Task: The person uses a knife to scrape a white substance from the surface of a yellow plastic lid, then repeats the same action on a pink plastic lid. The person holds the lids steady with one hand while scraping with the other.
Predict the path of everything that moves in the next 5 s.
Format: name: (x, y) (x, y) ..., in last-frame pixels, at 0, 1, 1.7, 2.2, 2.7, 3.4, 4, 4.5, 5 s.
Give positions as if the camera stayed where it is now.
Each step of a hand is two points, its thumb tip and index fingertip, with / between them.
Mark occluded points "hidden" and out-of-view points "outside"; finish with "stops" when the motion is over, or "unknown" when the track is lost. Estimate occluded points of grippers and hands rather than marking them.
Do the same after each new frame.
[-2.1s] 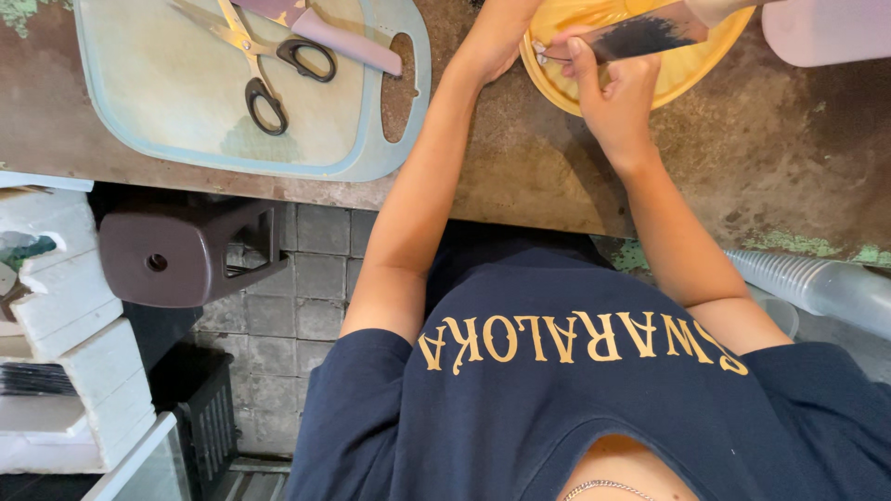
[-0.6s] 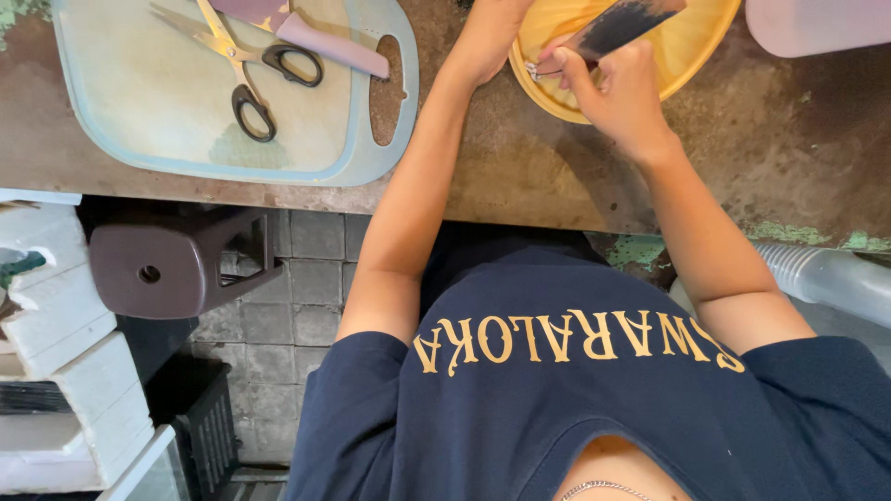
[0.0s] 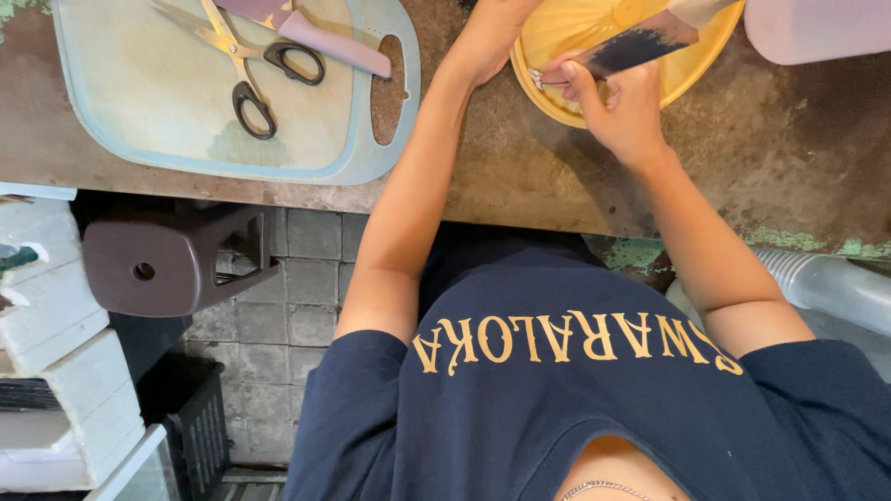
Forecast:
yellow ribbed plastic lid: (624, 28) (625, 27) (625, 23) (628, 22) (622, 20) (615, 5) (621, 29) stops
knife with cream handle: (661, 31) (692, 76) (650, 38) (698, 50) (713, 42) (676, 14) (628, 10) (624, 16) (672, 38)
left hand: outside outside outside outside outside outside outside outside/(522, 4) unknown
right hand: (572, 61)/(559, 66) (568, 84)/(556, 85) (582, 75)/(574, 89) (585, 80)/(575, 84) (581, 65)/(563, 73) (540, 25)/(526, 26) (539, 21)/(523, 26) (540, 20)/(526, 24) (545, 39)/(532, 45)

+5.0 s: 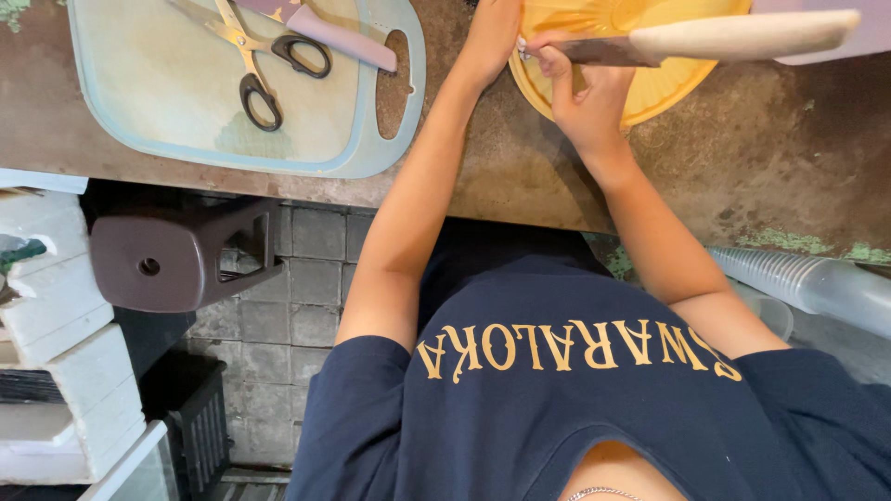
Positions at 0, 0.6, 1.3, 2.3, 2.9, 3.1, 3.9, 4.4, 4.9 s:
knife with cream handle: (675, 42) (639, 13) (671, 49) (622, 73) (678, 45) (686, 65) (650, 35) (675, 81) (659, 115)
right hand: (548, 41)/(535, 46) (551, 46)/(540, 50) (552, 65)/(544, 66) (547, 75)/(539, 75) (552, 72)/(543, 75) (553, 79)/(543, 81) (558, 77)/(549, 79) (553, 82)/(545, 86) (545, 90)/(533, 84)

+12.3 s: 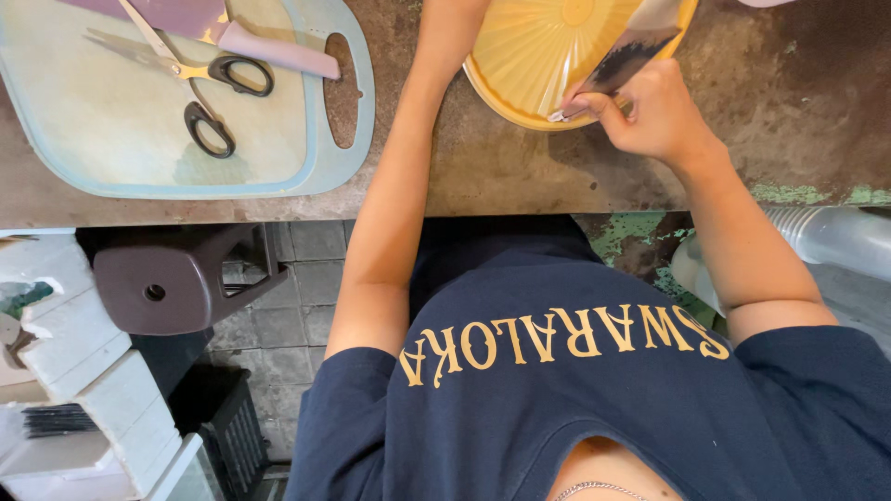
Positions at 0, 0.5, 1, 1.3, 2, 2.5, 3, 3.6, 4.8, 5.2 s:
yellow ribbed plastic lid: hidden (571, 39) (568, 38) (566, 37) outside outside outside outside outside outside
knife with cream handle: (638, 39) (639, 40) (644, 41) (654, 40) outside outside outside outside outside outside
right hand: (579, 100)/(572, 101) (585, 98)/(587, 101) (582, 102)/(580, 105) (604, 88)/(600, 97) outside outside outside/(630, 3) outside outside outside

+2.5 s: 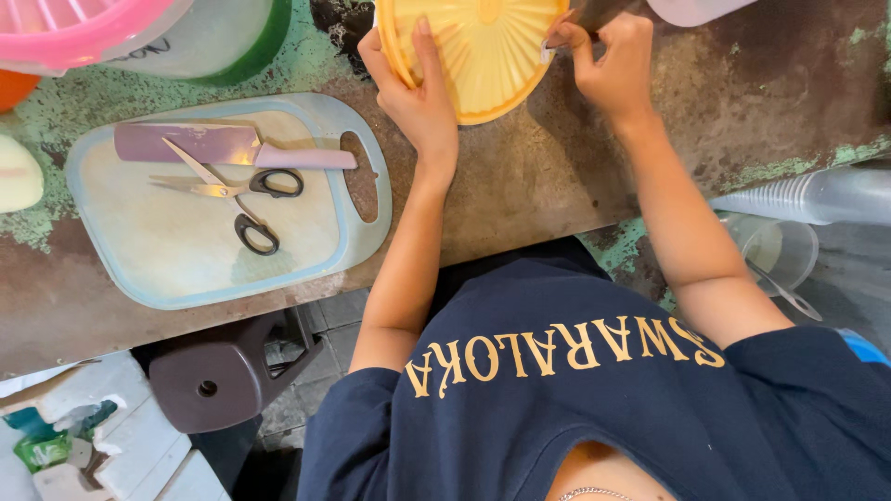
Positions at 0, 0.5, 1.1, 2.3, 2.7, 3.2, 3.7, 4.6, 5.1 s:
yellow ribbed plastic lid: (473, 42) (484, 37) (488, 37) (484, 27) (489, 27) (490, 22) (489, 24) (490, 22) (490, 30)
knife with cream handle: (596, 14) (619, 20) outside outside outside outside outside (666, 20) outside
left hand: (422, 33)/(401, 25) (424, 36)/(404, 29) (424, 40)/(405, 36) (428, 53)/(409, 49) (429, 50)/(407, 46) (432, 53)/(410, 47) (432, 49)/(411, 46) (437, 54)/(414, 49) (431, 49)/(412, 46)
right hand: (565, 26)/(555, 34) (576, 38)/(564, 48) (600, 3)/(586, 16) (588, 10)/(578, 20) (586, 23)/(575, 32) (583, 29)/(573, 40) (580, 39)/(575, 55) (547, 71)/(538, 81) (593, 29)/(583, 38)

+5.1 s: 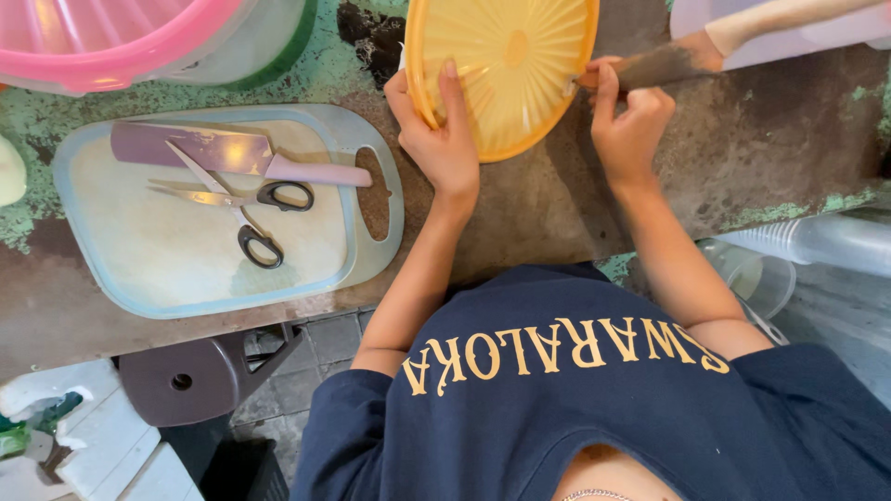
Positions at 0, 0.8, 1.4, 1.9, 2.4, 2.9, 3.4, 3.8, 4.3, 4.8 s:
yellow ribbed plastic lid: (505, 58) (493, 62) (496, 64) (519, 109) (525, 144) (521, 145) stops
knife with cream handle: (717, 42) (615, 88) (622, 120) (681, 73) (651, 11) (657, 20) (625, 139) (591, 178) (605, 140) (632, 129)
left hand: (448, 72)/(428, 68) (437, 68)/(420, 70) (443, 70)/(426, 73) (467, 86)/(445, 83) (481, 105)/(465, 99) (479, 106)/(463, 96) (478, 105)/(463, 95) (478, 106)/(463, 97) (479, 107)/(466, 97) (482, 107)/(466, 89)
right hand: (603, 65)/(592, 72) (575, 56)/(571, 48) (586, 43)/(575, 33) (585, 37)/(579, 28) (559, 36)/(549, 40) (547, 45)/(537, 45) (537, 74)/(525, 69) (530, 103)/(521, 84) (536, 91)/(524, 73) (543, 77)/(526, 65)

